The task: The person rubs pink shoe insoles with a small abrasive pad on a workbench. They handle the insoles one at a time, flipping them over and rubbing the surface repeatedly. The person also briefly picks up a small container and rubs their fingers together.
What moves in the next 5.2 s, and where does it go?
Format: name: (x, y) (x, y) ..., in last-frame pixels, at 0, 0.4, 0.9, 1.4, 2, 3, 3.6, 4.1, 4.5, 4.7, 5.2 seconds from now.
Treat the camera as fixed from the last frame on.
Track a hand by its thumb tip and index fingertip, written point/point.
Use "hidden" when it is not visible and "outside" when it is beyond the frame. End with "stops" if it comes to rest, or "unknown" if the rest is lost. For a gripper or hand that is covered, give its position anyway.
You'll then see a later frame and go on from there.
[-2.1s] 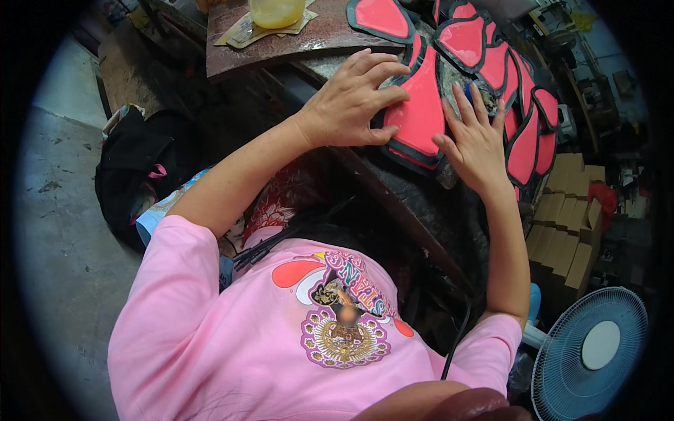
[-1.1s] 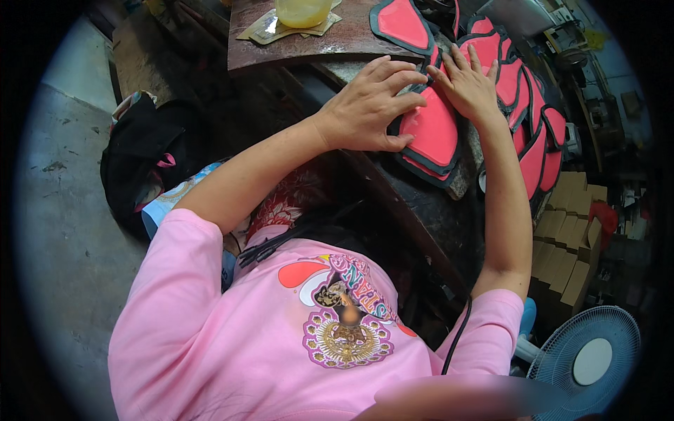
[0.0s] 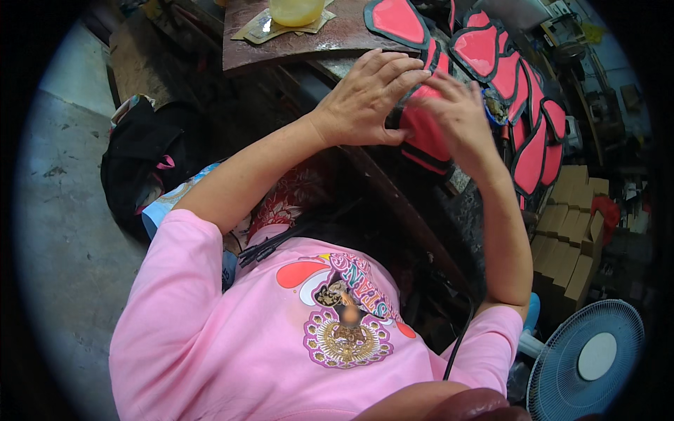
clear plastic cup of yellow glue: (296, 9) (296, 9) (296, 9) (296, 9) (396, 22) (278, 5) (262, 9) stops
pink insole with black border: (423, 126) (423, 126) (423, 126) (423, 126) (423, 126) (423, 126) (430, 92) (430, 104) (442, 110) stops
left hand: (405, 130)/(433, 75) (402, 129)/(423, 108) (413, 129)/(426, 99) (337, 0)/outside (388, 43)/outside outside (394, 58)/(408, 35) (402, 67)/(413, 52) (428, 101)/(436, 82) (438, 104)/(430, 95) (434, 102)/(434, 88)
right hand: (412, 116)/(404, 102) (442, 118)/(461, 92) (468, 129)/(458, 123) (463, 120)/(467, 86) (400, 77)/(404, 18) (554, 126)/(522, 107) (397, 135)/(410, 103) (428, 145)/(409, 123) (475, 170)/(458, 142) (431, 187)/(451, 146) (404, 157)/(400, 127)

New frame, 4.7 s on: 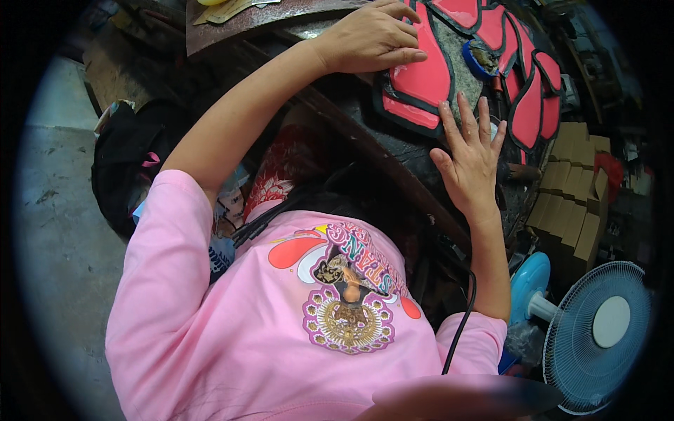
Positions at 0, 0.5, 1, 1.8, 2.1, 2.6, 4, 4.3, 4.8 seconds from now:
left hand: (419, 61)/(410, 53) (416, 59)/(415, 46) (416, 65)/(409, 51) (414, 66)/(408, 53) (413, 68)/(408, 54) (412, 66)/(408, 53) (412, 68)/(407, 53) (408, 67)/(407, 51) (421, 46)/(417, 9)
right hand: (423, 149)/(440, 104) (389, 119)/(383, 89) (438, 82)/(449, 57) (436, 106)/(450, 69) (424, 146)/(447, 105) (430, 86)/(435, 52) (455, 131)/(446, 111) (418, 134)/(441, 99) (423, 84)/(426, 64)

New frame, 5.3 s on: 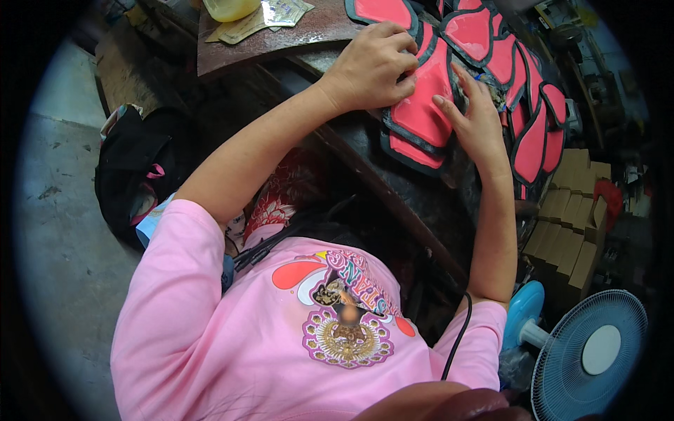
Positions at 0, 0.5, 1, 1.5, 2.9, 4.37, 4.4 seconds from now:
pink insole with black border: (425, 102) (423, 102) (421, 130) (486, 121) (527, 109) stops
pink insole with black border: hidden hidden (421, 54) (421, 54) (430, 127) (424, 119) (424, 119)
left hand: (411, 76)/(408, 67) (408, 60)/(405, 47) (414, 71)/(409, 58) (416, 72)/(409, 61) (416, 91)/(417, 72) (396, 45)/(393, 18) (374, 24)/outside
right hand: (433, 97)/(454, 65) (422, 143)/(435, 81) (423, 186)/(429, 109) (512, 160)/(544, 111) (502, 153)/(518, 102) (439, 141)/(475, 97) (444, 141)/(483, 97)

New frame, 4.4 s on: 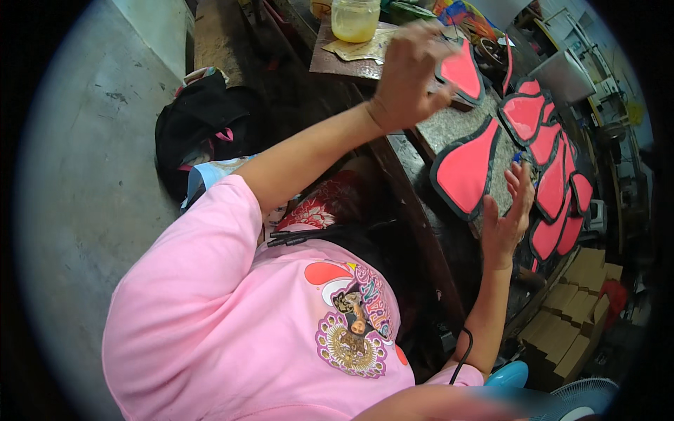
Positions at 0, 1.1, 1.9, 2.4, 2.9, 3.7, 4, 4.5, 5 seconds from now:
clear plastic cup of yellow glue: (355, 19) (504, 135) (405, 44) stops
left hand: (454, 83)/(454, 55) (488, 159)/(528, 160) (422, 35)/outside (456, 166)/(471, 148) (457, 167)/(471, 150) (455, 164)/(472, 148) (455, 175)/(472, 147) (466, 158)/(474, 140) (467, 148)/(472, 139)
right hand: (481, 192)/(520, 163) (458, 179)/(471, 153) (584, 195)/(592, 166) (520, 140)/(513, 131) (496, 139)/(507, 126) (497, 173)/(492, 155) (478, 223)/(481, 196) (465, 217)/(484, 190) (430, 217)/(451, 184)

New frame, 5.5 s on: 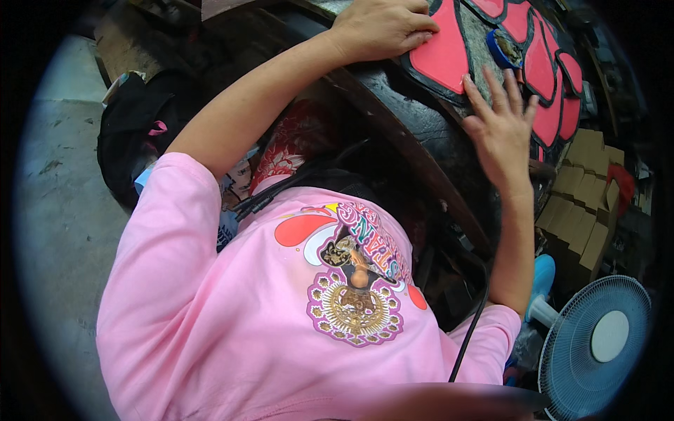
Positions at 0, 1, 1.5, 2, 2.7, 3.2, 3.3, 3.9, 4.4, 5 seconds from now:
left hand: (426, 36)/(431, 28) (433, 48)/(427, 23) outside outside outside (418, 54)/(417, 27) (421, 53)/(420, 27) (420, 49)/(426, 12) (416, 40)/(431, 1) (401, 17)/outside
right hand: (454, 116)/(466, 76) (450, 103)/(481, 73) (491, 75)/(487, 49) (412, 30)/outside unknown

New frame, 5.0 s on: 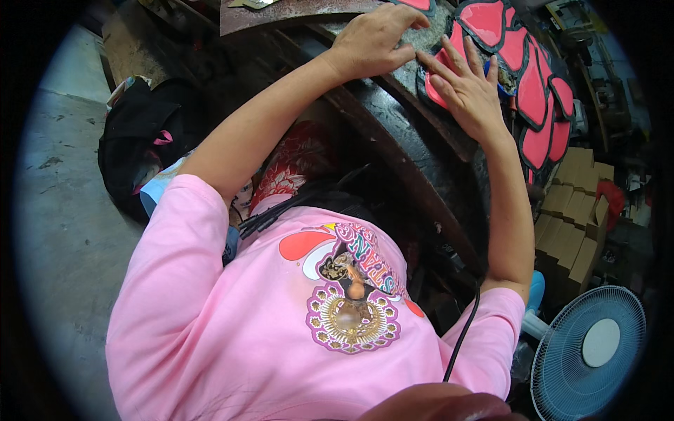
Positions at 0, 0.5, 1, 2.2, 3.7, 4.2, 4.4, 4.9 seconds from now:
pink insole with black border: (439, 78) (439, 78) (439, 78) (439, 78) (447, 83) (463, 86) (459, 74) outside
left hand: (406, 47)/(419, 21) (410, 57)/(420, 42) (410, 58)/(417, 47) (425, 59)/(419, 40) (416, 89)/(410, 55) (433, 84)/(447, 45) (440, 59)/(445, 14) outside
right hand: (428, 80)/(420, 53) (484, 144)/(470, 113) (415, 141)/(433, 96) (494, 94)/(476, 85) (467, 100)/(487, 72) (500, 93)/(529, 75) (498, 93)/(521, 74) (468, 107)/(510, 68)

